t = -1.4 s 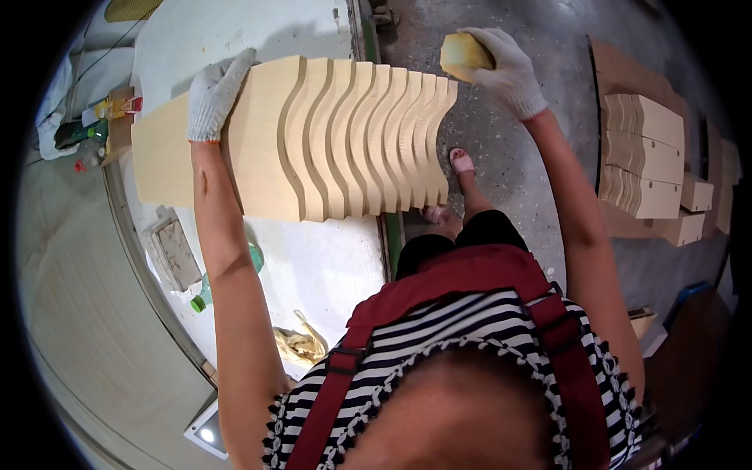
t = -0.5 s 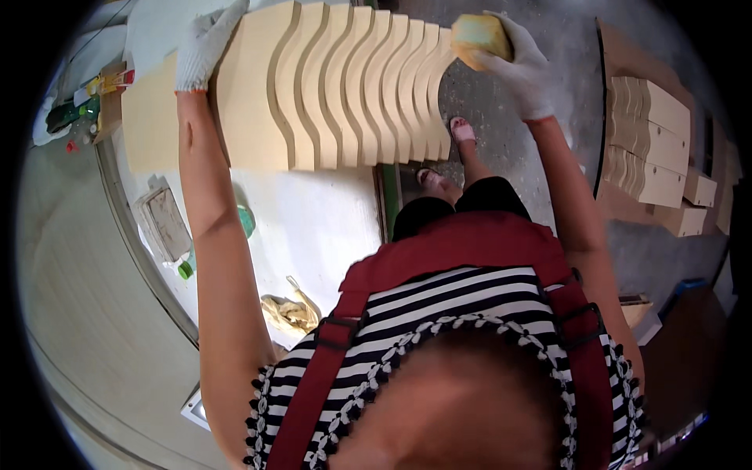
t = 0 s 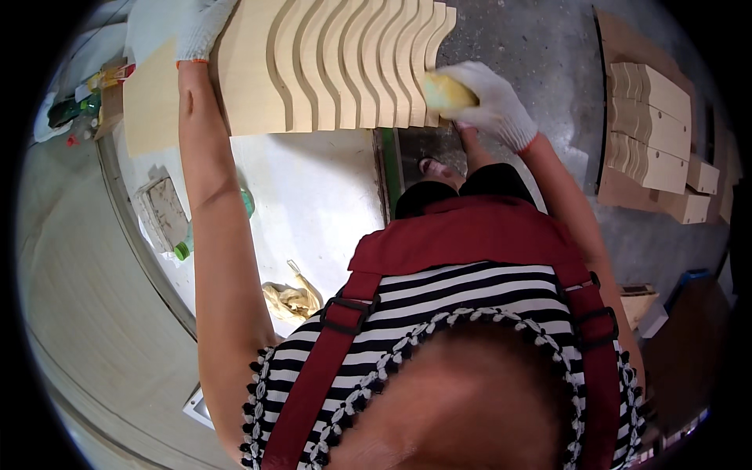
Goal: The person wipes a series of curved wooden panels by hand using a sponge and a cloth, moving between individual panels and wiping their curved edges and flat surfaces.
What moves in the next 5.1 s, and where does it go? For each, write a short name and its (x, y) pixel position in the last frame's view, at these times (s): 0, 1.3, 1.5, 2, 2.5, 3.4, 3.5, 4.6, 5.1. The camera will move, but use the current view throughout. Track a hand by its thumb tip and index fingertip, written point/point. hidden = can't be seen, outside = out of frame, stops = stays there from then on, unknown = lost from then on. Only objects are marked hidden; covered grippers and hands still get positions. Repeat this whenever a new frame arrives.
yellow sponge with orange pad: (448, 93) (452, 7) (430, 53) (462, 20) (398, 52) (388, 9) (383, 20) (346, 66) (344, 91)
left hand: outside outside outside outside outside outside outside (187, 46)/(219, 27) outside
right hand: (442, 111)/(437, 71) (444, 14)/outside (426, 68)/(425, 37) (457, 33)/(457, 6) (392, 64)/(395, 30) (381, 25)/outside (379, 34)/(384, 2) (345, 84)/(339, 49) (364, 98)/(318, 68)

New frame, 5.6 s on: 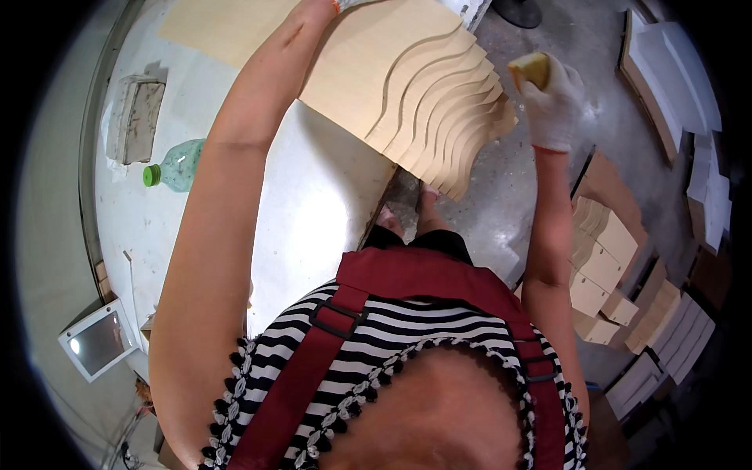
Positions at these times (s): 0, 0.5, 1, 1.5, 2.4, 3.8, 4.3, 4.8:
yellow sponge with orange pad: (530, 72) (507, 69) (524, 70) (437, 113) (400, 166) (464, 34) (411, 148) (405, 83)
left hand: outside outside outside outside outside outside outside/(348, 4) (337, 3)/(352, 7)
right hand: (516, 75)/(532, 51) (502, 73)/(517, 45) (507, 68)/(528, 53) (433, 123)/(445, 90) (399, 177)/(409, 135) (452, 30)/(468, 25) (405, 175)/(401, 120) (410, 99)/(394, 60)

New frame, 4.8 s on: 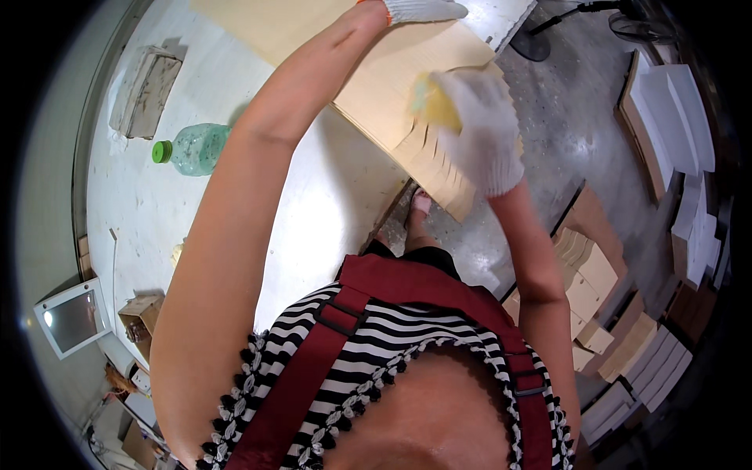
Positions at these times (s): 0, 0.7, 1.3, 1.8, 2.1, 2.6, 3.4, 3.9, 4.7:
yellow sponge with orange pad: (435, 103) (421, 89) (430, 74) (509, 57) (534, 76) (517, 97) (435, 165) (519, 110) (533, 132)
left hand: (395, 17)/(399, 22) (456, 12)/(440, 12) (455, 10)/(444, 8) (459, 12)/(440, 16) (451, 12)/(436, 13) (455, 12)/(436, 12) (394, 7)/(392, 14) (446, 4)/outside outside
right hand: (435, 119)/(430, 81) (423, 96)/(438, 58) (432, 83)/(451, 45) (508, 57)/(514, 47) (524, 76)/(536, 61) (516, 98)/(537, 78) (420, 181)/(440, 148) (518, 113)/(535, 101) (523, 140)/(542, 124)

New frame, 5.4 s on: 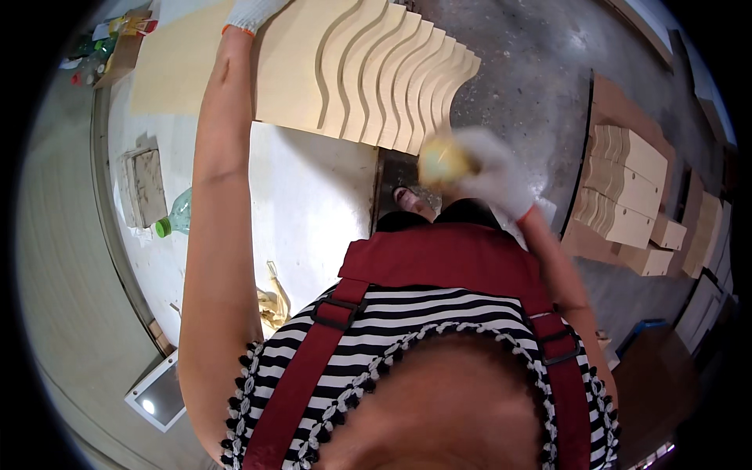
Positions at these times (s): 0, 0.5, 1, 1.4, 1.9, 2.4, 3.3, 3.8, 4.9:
yellow sponge with orange pad: (444, 162) (461, 78) (461, 162) (481, 62) (452, 170) (459, 147) (471, 47) (439, 16) outside
left hand: outside outside outside outside outside outside outside outside/(300, 1) (245, 16)/(269, 4)
right hand: (454, 170)/(450, 130) (452, 95)/(458, 60) (466, 175)/(466, 136) (473, 71)/(487, 48) (458, 182)/(452, 151) (460, 165)/(473, 128) (480, 55)/(488, 23) (442, 29)/outside (394, 5)/outside

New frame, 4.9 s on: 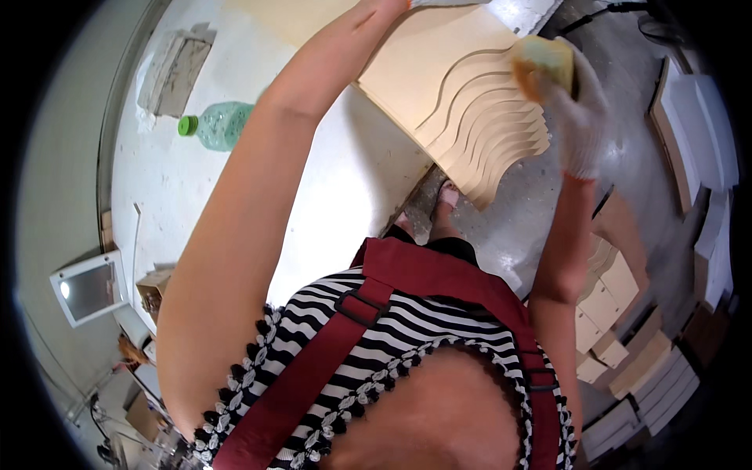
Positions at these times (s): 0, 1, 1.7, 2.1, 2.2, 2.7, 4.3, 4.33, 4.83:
yellow sponge with orange pad: (542, 67) (441, 187) (446, 141) (449, 162) (449, 145) (442, 146) (458, 145) (454, 152) (461, 171)
right hand: (529, 71)/(543, 46) (436, 192)/(448, 160) (433, 149)/(458, 116) (429, 177)/(448, 144) (437, 159)/(456, 128) (432, 156)/(454, 128) (449, 161)/(469, 127) (442, 164)/(462, 131) (452, 180)/(473, 152)

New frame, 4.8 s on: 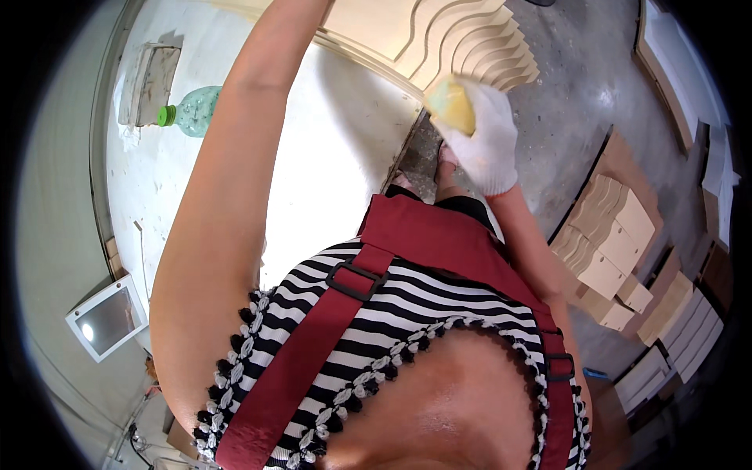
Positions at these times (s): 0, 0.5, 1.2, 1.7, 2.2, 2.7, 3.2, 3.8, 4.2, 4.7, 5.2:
yellow sponge with orange pad: (450, 105) (452, 126) (454, 98) (475, 38) (449, 143) (454, 147) (469, 89) (467, 80) (482, 54) (508, 74) (468, 85)
right hand: (442, 116)/(458, 81) (444, 141)/(460, 105) (447, 113)/(456, 76) (464, 48)/(474, 14) (439, 166)/(445, 128) (447, 164)/(456, 126) (461, 107)/(465, 75) (462, 95)/(465, 61) (473, 65)/(483, 37) (506, 79)/(509, 50) (462, 102)/(472, 69)

